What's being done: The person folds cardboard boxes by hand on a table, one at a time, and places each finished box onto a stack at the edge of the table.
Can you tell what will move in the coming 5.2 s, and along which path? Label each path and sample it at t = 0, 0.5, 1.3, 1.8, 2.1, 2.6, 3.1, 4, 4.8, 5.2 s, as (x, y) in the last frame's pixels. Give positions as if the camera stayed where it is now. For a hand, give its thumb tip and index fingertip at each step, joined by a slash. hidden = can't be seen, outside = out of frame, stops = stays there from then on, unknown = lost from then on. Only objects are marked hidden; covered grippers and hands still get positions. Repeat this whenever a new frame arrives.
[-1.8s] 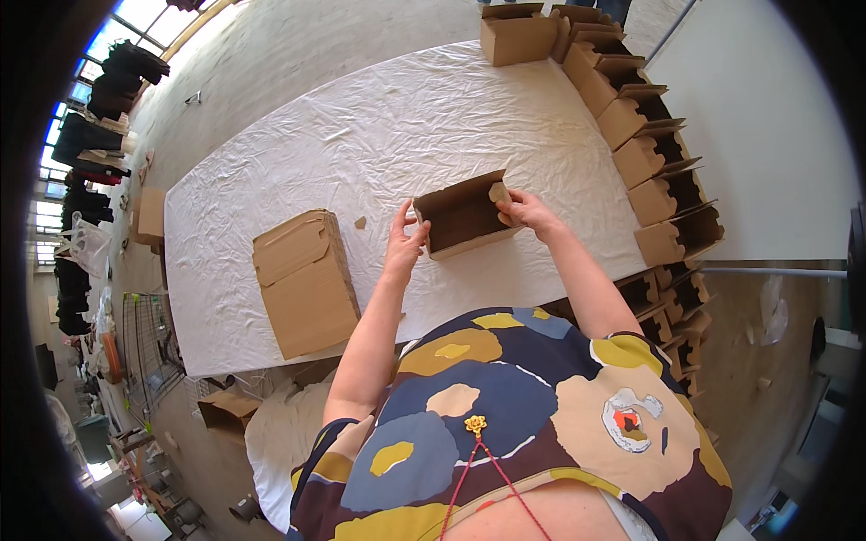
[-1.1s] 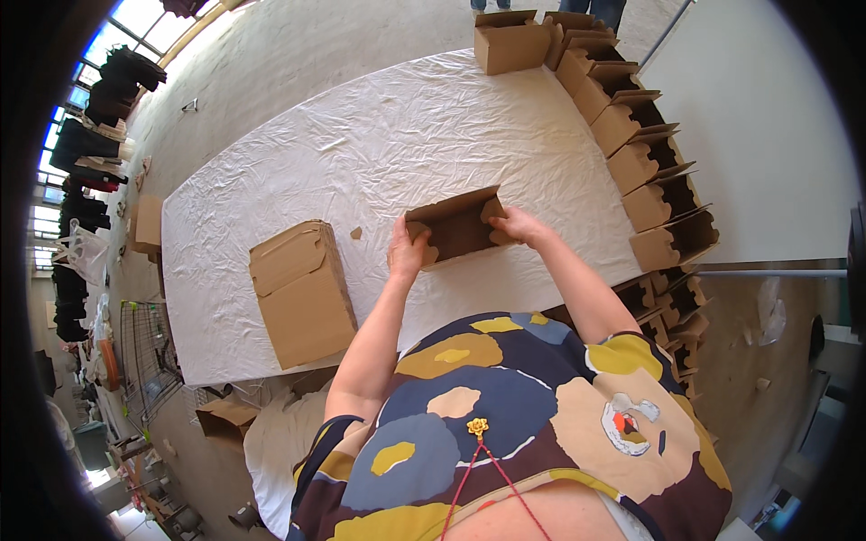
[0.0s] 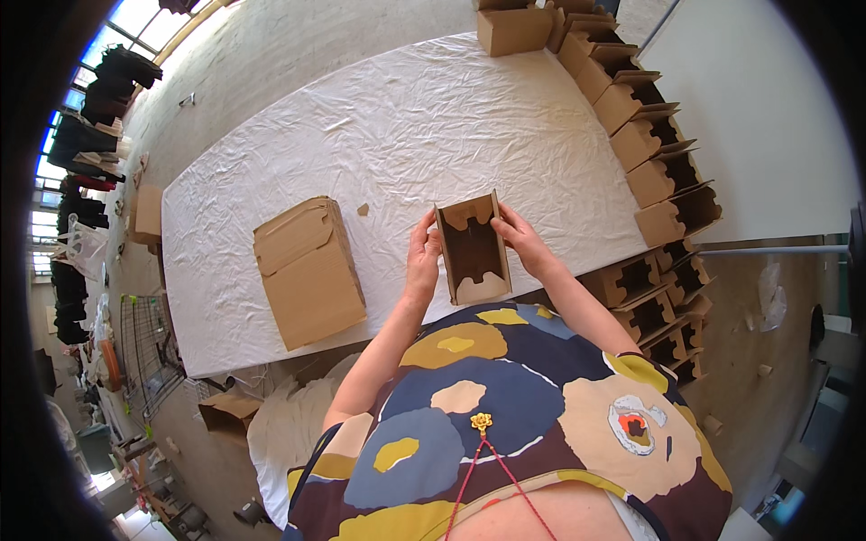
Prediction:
brown cardboard box: (474, 248) (475, 249) (472, 247) (476, 246) (472, 266) (472, 261) (471, 250) (469, 256) (470, 255) (467, 262)
left hand: (438, 230)/(431, 209) (462, 226)/(431, 203) (463, 225)/(438, 209) (445, 223)/(428, 214) (437, 233)/(431, 211) (432, 239)/(435, 231) (427, 238)/(434, 227) (426, 236)/(419, 223) (423, 245)/(415, 223) (433, 303)/(425, 252)
right hand: (490, 221)/(492, 202) (492, 225)/(499, 212) (482, 227)/(499, 200) (496, 232)/(480, 206) (476, 238)/(459, 230) (508, 241)/(499, 233) (500, 229)/(491, 220) (520, 228)/(510, 218) (508, 230)/(508, 215) (514, 277)/(506, 246)

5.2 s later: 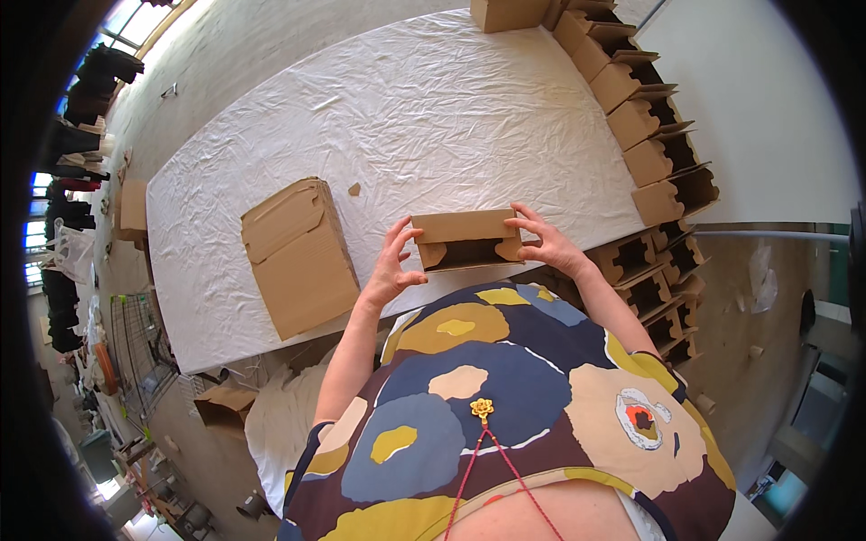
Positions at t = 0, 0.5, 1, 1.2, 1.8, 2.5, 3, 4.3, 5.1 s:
brown cardboard box: (467, 239) (468, 237) (469, 238) (486, 206) (529, 74) (524, 23) stops
brown cardboard box: (298, 257) (298, 257) (298, 257) (298, 257) (298, 257) (298, 257) (298, 257) (298, 257) (325, 276)
left hand: (434, 283)/(422, 230) (429, 240)/(421, 229) (434, 236)/(416, 208) (451, 214)/(424, 185) (499, 65)/(478, 60) (501, 120)/(496, 117) (396, 274)/(391, 266) (288, 277)/(257, 265) (287, 278)/(285, 288)
right hand: (516, 254)/(506, 224) (505, 232)/(512, 206) (505, 227)/(511, 204) (520, 187)/(525, 166) (567, 56)/(561, 63) (517, 67)/(513, 72) (458, 41)/(466, 33) (358, 267)/(356, 253) (383, 262)/(385, 259)

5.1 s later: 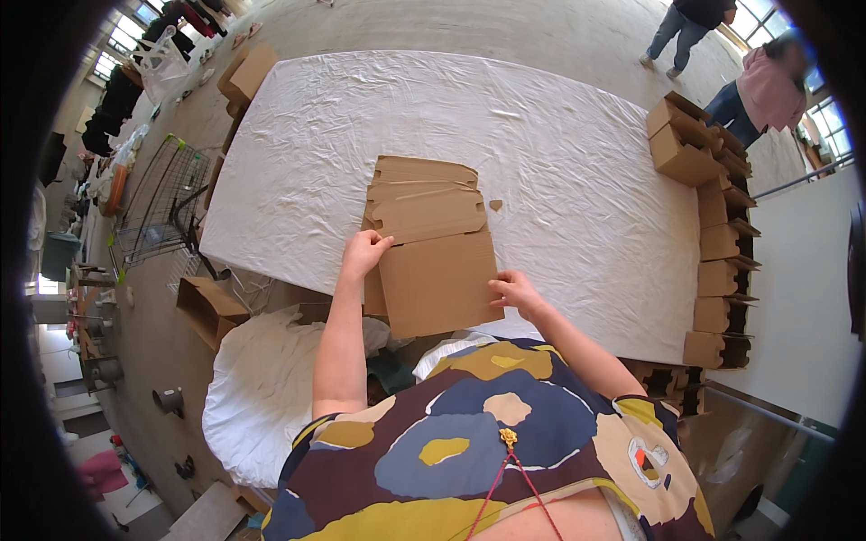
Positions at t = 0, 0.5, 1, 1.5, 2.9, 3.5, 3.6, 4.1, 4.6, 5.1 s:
brown cardboard box: (434, 262) (537, 261) (595, 271) (581, 275) (577, 271) (574, 280) (574, 279) (567, 273) (563, 271) (559, 276)
left hand: (390, 239)/(379, 246) (528, 270)/(535, 215) (587, 278)/(606, 256) (554, 260)/(572, 229) (543, 258)/(553, 214) (542, 258)/(556, 214) (544, 259)/(557, 215) (532, 261)/(563, 227) (540, 273)/(563, 233) (545, 269)/(567, 241)
right hand: (489, 282)/(487, 279) (535, 283)/(541, 281) (590, 268)/(600, 250) (586, 275)/(593, 263) (596, 252)/(597, 242) (596, 231)/(605, 207) (583, 224)/(586, 208) (583, 227)/(586, 228) stops

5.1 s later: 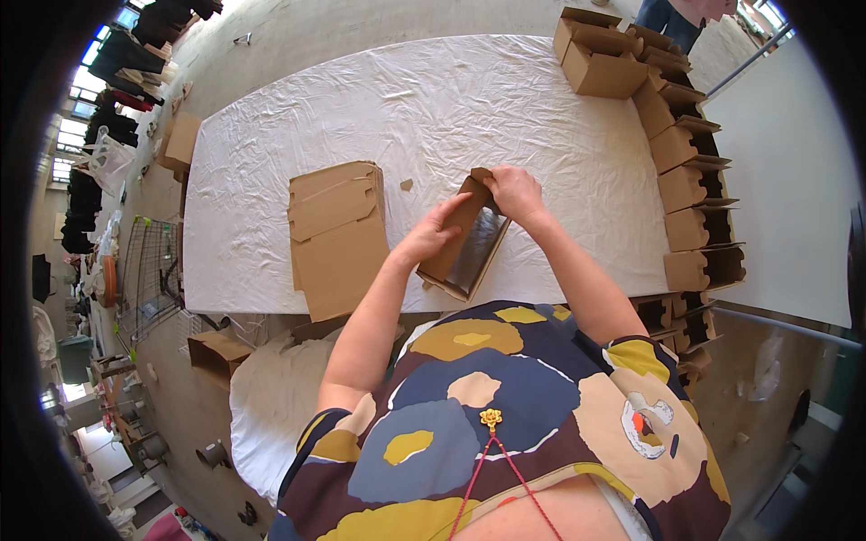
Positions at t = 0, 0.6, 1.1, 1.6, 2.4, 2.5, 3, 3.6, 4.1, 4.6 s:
brown cardboard box: (468, 237) (476, 226) (477, 225) (474, 228) (480, 226) (481, 225) (477, 227) (476, 225) (463, 219) (450, 219)
left hand: (458, 233)/(472, 198) (457, 288)/(459, 268) (461, 278)/(454, 265) (464, 259)/(428, 220) (447, 240)/(445, 221) (449, 261)/(450, 243) (450, 248)/(445, 239) (442, 218)/(425, 196) (451, 186)/(422, 159) (468, 257)/(463, 250)
right hand: (485, 178)/(492, 181) (486, 169)/(495, 172) (486, 170)/(494, 172) (484, 169)/(492, 171) (539, 212)/(537, 188) (537, 213)/(536, 190) (530, 209)/(528, 192) (522, 223)/(532, 204) (496, 266)/(503, 253) (493, 267)/(494, 258)

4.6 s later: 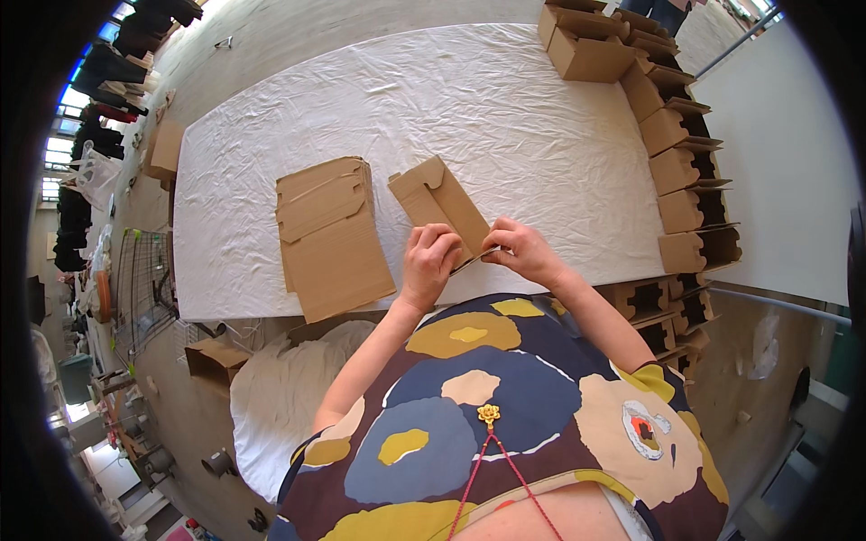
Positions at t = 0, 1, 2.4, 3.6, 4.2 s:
brown cardboard box: (440, 211) (464, 209) (469, 202) stops
left hand: (460, 249)/(455, 242) (444, 239)/(431, 203) (441, 228)/(443, 219) (440, 222)/(440, 214) (445, 223)/(437, 200)
right hand: (486, 258)/(487, 249) (472, 258)/(480, 247) (459, 243)/(448, 237) (463, 254)/(460, 247) (510, 187)/(524, 168)

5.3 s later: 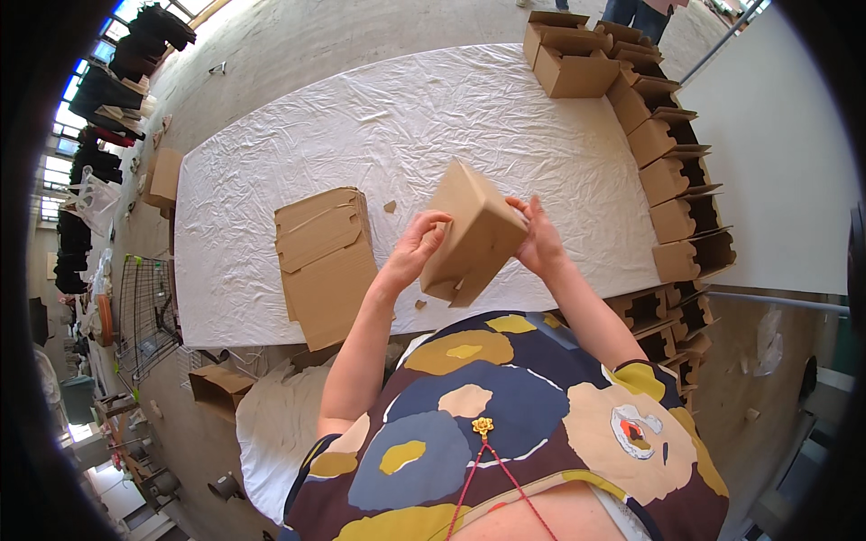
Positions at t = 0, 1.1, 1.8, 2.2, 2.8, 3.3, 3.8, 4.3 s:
brown cardboard box: (471, 234) (456, 234) (458, 232) (458, 234) (462, 231) (463, 231) (463, 233) (461, 217)
left hand: (442, 229)/(448, 217) (434, 234)/(420, 203) (445, 240)/(435, 200) (459, 236)/(447, 207) (471, 297)/(467, 278) (460, 271)/(448, 232) (452, 263)/(433, 232) (425, 225)/(415, 202)
right hand: (535, 196)/(504, 201) (485, 241)/(485, 202) (483, 243)/(484, 201) (487, 240)/(486, 202) (488, 238)/(483, 209) (490, 239)/(484, 210) (477, 252)/(483, 228) (508, 212)/(516, 214)

